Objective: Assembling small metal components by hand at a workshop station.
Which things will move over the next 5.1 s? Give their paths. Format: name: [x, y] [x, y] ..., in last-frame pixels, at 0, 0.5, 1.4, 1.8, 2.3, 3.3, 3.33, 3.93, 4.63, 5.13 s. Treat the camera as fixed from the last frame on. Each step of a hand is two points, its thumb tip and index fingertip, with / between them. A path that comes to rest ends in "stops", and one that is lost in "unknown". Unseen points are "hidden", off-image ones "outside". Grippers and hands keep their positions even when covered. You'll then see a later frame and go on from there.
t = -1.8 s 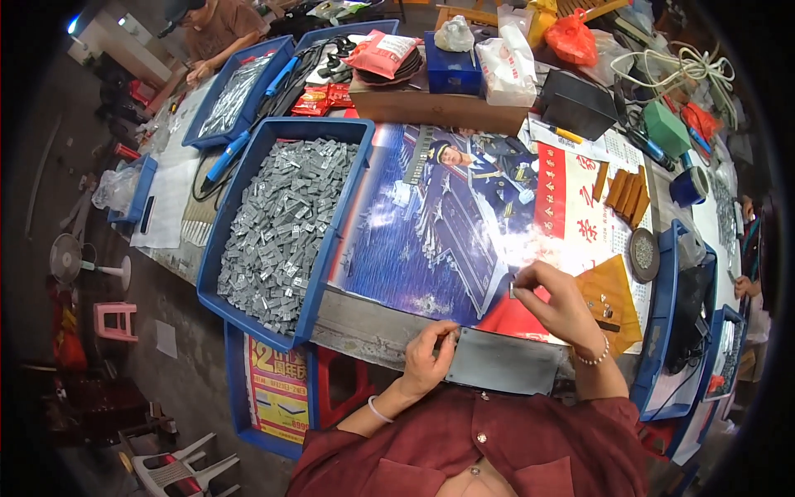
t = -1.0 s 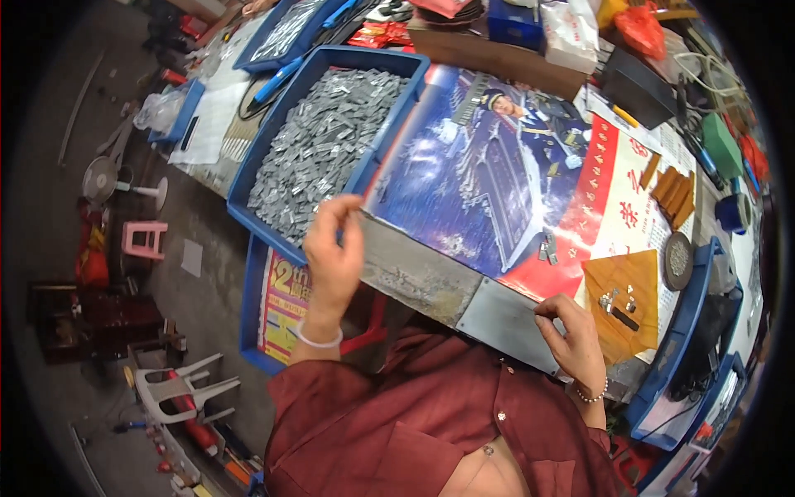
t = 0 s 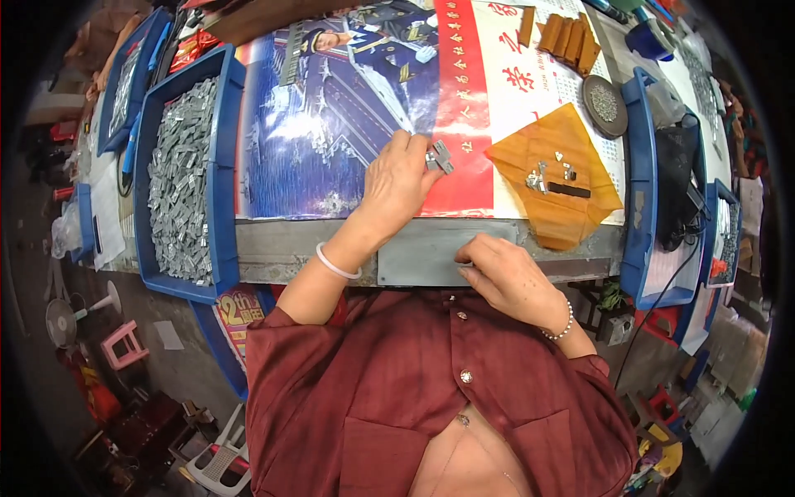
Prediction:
small gray rectangular plate: [431, 159] [425, 181] [480, 241] [466, 245] [472, 248] [519, 223] [518, 223] [507, 229] [504, 226] [496, 219]
tiny shiny metal clip: [559, 155] [559, 155] [559, 155] [563, 152] [567, 149] [523, 211] [521, 211] [506, 219] [510, 217] [496, 208]
left hand: [438, 170]/[428, 145] [429, 192]/[421, 174] [465, 246]/[468, 226] [454, 251]/[461, 239] [461, 251]/[467, 245] [508, 217]/[515, 218] [507, 217]/[514, 217] [498, 220]/[500, 223] [496, 227]/[497, 220] [485, 225]/[485, 218]
right hand: [469, 273]/[467, 261] [461, 259]/[457, 242] [526, 210]/[525, 200] [563, 160]/[562, 153] [568, 151]/[568, 154] [535, 212]/[536, 205] [533, 215]/[534, 207] [520, 236]/[520, 220] [524, 207]/[527, 206] [506, 223]/[506, 202]

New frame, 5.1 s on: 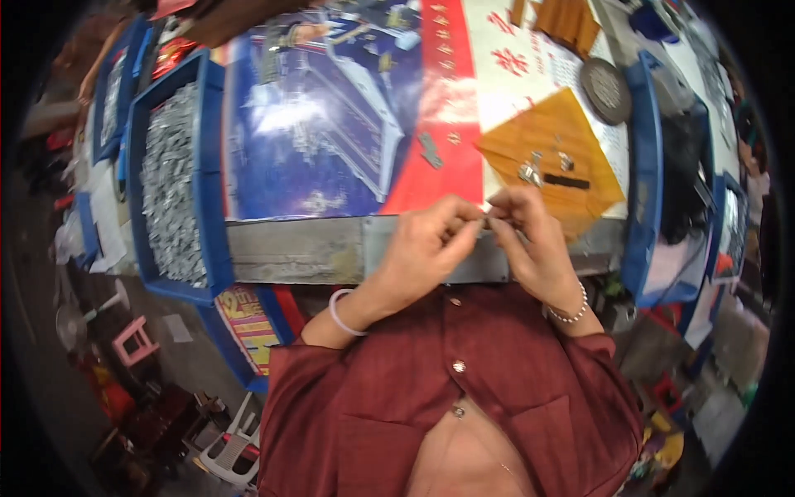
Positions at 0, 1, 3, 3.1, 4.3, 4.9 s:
small gray rectangular plate: [483, 224] [474, 226] [468, 231] [468, 231] [441, 243] [431, 254]
tiny shiny metal clip: [487, 209] [482, 215] [472, 226] [473, 226] [439, 242] [427, 252]
left hand: [474, 227]/[475, 219] [465, 225]/[465, 221] [463, 229]/[462, 205] [464, 229]/[462, 205] [427, 235]/[433, 204] [421, 247]/[426, 214]
right hand: [497, 224]/[497, 203] [487, 227]/[485, 224] [481, 231]/[474, 212] [480, 230]/[474, 212] [455, 252]/[452, 234] [448, 255]/[444, 246]

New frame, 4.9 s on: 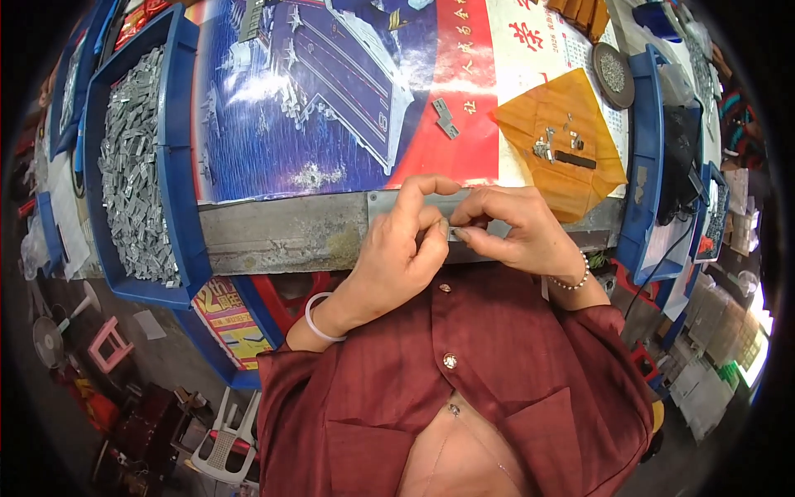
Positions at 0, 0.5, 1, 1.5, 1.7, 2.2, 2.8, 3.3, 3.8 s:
small gray rectangular plate: [448, 232] [452, 230] [451, 224] [441, 213] [439, 219] [443, 228] [442, 214] [367, 60] [259, 55]
tiny shiny metal clip: [452, 232] [454, 230] [455, 224] [445, 213] [442, 219] [444, 217] [445, 214] hidden hidden
left hand: [438, 225]/[442, 187] [440, 223]/[445, 186] [436, 217]/[441, 181] [425, 205]/[427, 169] [423, 213]/[424, 174] [430, 223]/[434, 179] [424, 208]/[426, 168] [354, 191]/[333, 157] [346, 233]/[319, 219]
right hand: [466, 234]/[463, 223] [470, 230]/[465, 225] [477, 229]/[471, 208] [458, 222]/[454, 206] [461, 221]/[456, 209] unknown

